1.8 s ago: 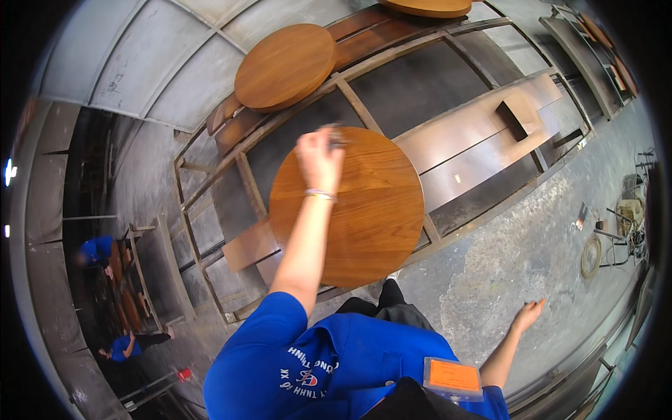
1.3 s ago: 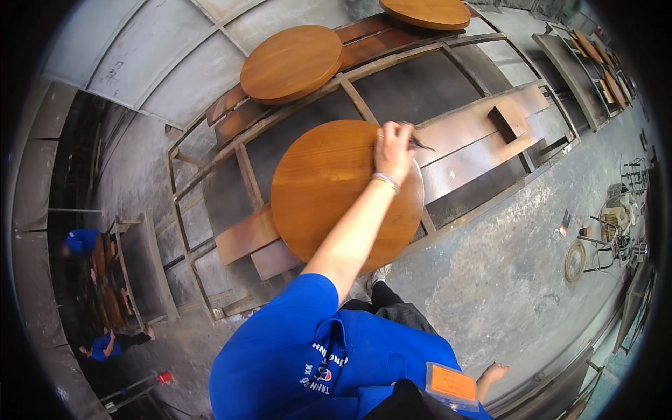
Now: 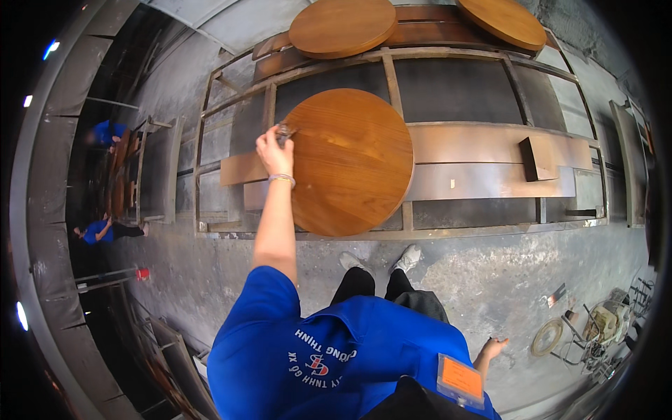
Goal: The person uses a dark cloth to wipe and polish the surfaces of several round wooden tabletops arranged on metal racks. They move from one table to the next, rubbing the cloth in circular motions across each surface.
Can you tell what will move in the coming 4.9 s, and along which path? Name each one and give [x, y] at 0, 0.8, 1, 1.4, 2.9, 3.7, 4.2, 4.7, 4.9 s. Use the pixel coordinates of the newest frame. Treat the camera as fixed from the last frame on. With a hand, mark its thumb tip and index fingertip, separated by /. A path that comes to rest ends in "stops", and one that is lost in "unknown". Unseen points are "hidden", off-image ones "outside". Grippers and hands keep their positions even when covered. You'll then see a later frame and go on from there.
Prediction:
grey-brown bundled rag: [284, 134] [281, 169] [336, 200] [276, 179] [211, 334] [205, 339] [202, 342] hidden hidden
small dark brown pad: hidden hidden hidden hidden [315, 251] [147, 257] [136, 256] [145, 239] [147, 232]
left hand: [298, 145]/[289, 130] [286, 179]/[275, 164] [340, 214]/[334, 196] [287, 189]/[277, 172] [212, 334]/[208, 332] [232, 352]/[237, 355] [196, 337]/[201, 342] [173, 315]/[178, 319] [168, 310]/[173, 315]
right hand: [495, 339]/[507, 339] [497, 335]/[509, 336] [491, 332]/[503, 333] [506, 318]/[520, 318] [308, 248]/[313, 251] [144, 253]/[145, 253] [132, 254]/[135, 253] [141, 234]/[142, 236] [143, 229]/[145, 229]

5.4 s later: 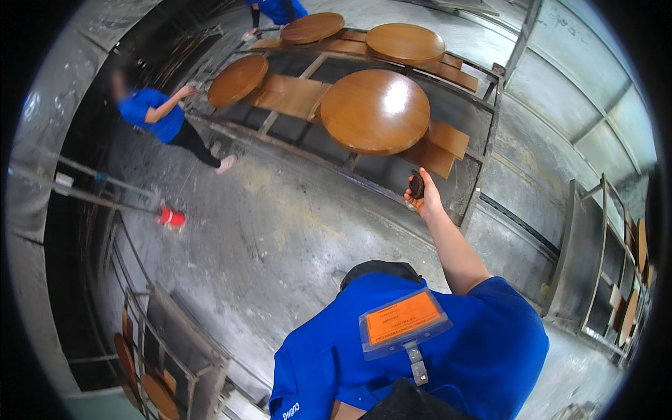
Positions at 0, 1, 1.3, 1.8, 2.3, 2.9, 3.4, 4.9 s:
grey-brown bundled rag: hidden [250, 208] [257, 168] [259, 144] [256, 140] [258, 143] [255, 144] [260, 122]
small dark brown pad: [417, 186] [394, 111] [397, 112] hidden hidden hidden hidden hidden
left hand: [290, 342]/[285, 347] [251, 205]/[248, 201] [255, 171]/[257, 163] [257, 148]/[265, 138] [254, 144]/[261, 134] [256, 148]/[263, 137] [254, 149]/[261, 138] [257, 126]/[266, 116]
right hand: [421, 169]/[412, 178] [388, 108]/[402, 103] [394, 107]/[405, 102] [421, 112]/[433, 104] [425, 105]/[441, 100] [411, 90]/[424, 82] [414, 92]/[425, 84] [382, 109]/[395, 98]

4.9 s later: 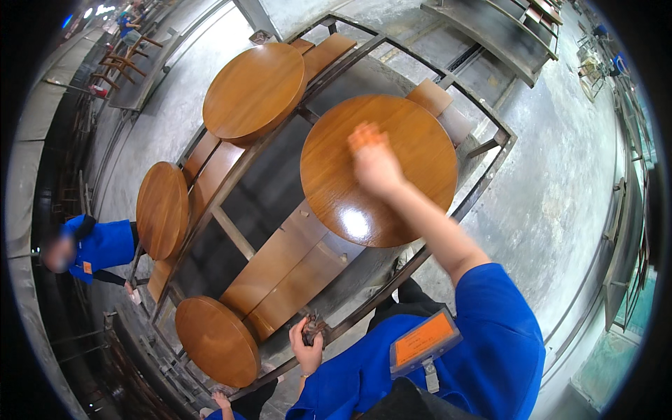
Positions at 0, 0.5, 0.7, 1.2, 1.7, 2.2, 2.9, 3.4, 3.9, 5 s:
grey-brown bundled rag: [314, 330] [314, 328] [301, 345] [308, 341] [301, 337] [300, 331] [294, 325] [290, 332] [293, 327] [322, 309]
left hand: [318, 335]/[306, 320] [317, 337]/[305, 322] [309, 348]/[295, 335] [313, 344]/[301, 331] [306, 340]/[295, 326] [306, 335]/[295, 319] [298, 330]/[289, 315] [295, 338]/[285, 324] [299, 332]/[289, 317] [327, 314]/[315, 299]
right hand: [364, 158]/[357, 134] [316, 148]/[309, 127] [330, 121]/[330, 99] [354, 131]/[357, 108] [408, 125]/[416, 102] [425, 142]/[432, 119] [383, 191]/[382, 166] [402, 189]/[408, 162] [413, 191]/[415, 164] [379, 200]/[368, 177]

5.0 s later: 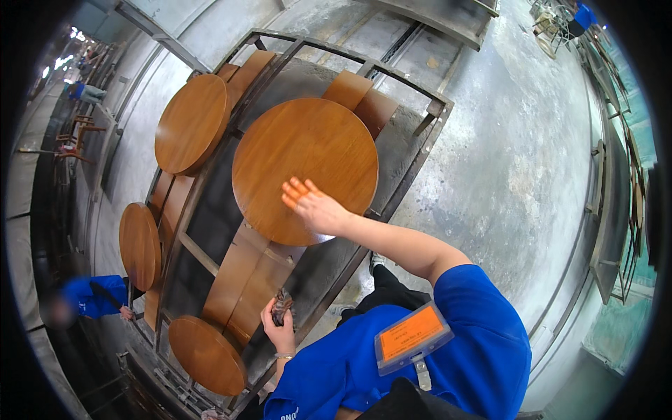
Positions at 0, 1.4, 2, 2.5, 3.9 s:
grey-brown bundled rag: [281, 308] [302, 273] [319, 197] [318, 238] [268, 233]
small dark brown pad: hidden [475, 236] [490, 179] [498, 164] [505, 175]
left hand: [287, 312]/[274, 300] [297, 273]/[287, 269] [331, 199]/[311, 194] [335, 230]/[314, 225] [279, 229]/[260, 226]
right hand: [310, 199]/[294, 181] [474, 222]/[473, 226] [484, 169]/[480, 171] [490, 159]/[490, 163] [499, 166]/[497, 169]

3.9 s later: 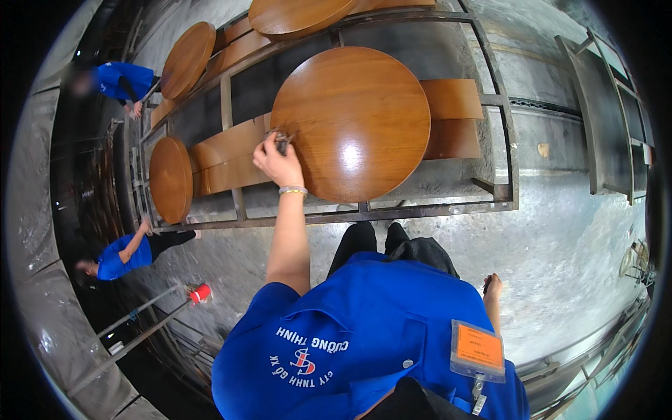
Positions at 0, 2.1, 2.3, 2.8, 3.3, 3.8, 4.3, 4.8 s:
grey-brown bundled rag: [281, 143] [374, 91] [267, 111] [427, 78] [307, 66] [495, 148] [297, 237] [209, 288]
small dark brown pad: [487, 285] [465, 297] [466, 296] [460, 302] [455, 305] [460, 295] [428, 277] [312, 227]
left hand: [292, 146]/[280, 133] [373, 103]/[373, 87] [276, 113]/[266, 103] [422, 87]/[424, 69] [310, 72]/[303, 62] [491, 159]/[498, 147] [301, 238]/[307, 224] [203, 285]/[201, 277]
right hand: [492, 274]/[488, 273] [471, 289]/[470, 285] [472, 289]/[472, 286] [465, 296]/[463, 296] [460, 298]/[460, 295] [465, 288]/[462, 287] [425, 269]/[422, 269] [303, 217]/[306, 225]

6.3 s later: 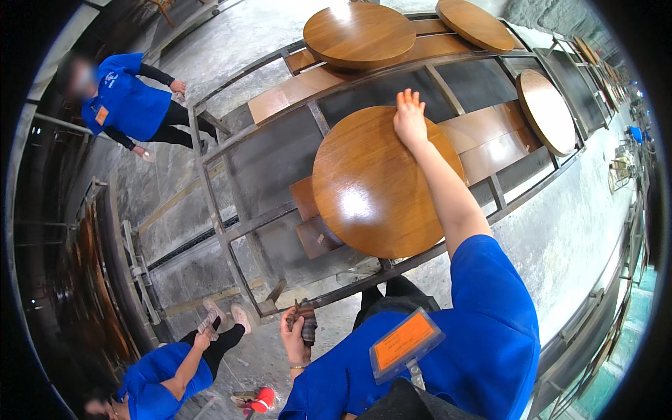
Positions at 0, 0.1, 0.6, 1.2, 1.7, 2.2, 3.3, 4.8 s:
grey-brown bundled rag: [307, 323] [310, 323] [320, 322] [321, 319] [322, 318] [315, 324] [309, 320] [292, 301]
left hand: [302, 317]/[294, 308] [306, 316]/[299, 307] [318, 316]/[312, 306] [319, 314]/[313, 304] [322, 315]/[318, 304] [316, 320]/[311, 309] [312, 317]/[308, 306] [294, 300]/[292, 286]
right hand: [394, 116]/[392, 96] [380, 118]/[379, 97] [361, 113]/[360, 93] [339, 122]/[334, 104] [314, 146]/[305, 129] [374, 147]/[371, 123] [348, 144]/[350, 121] [383, 195]/[380, 170]

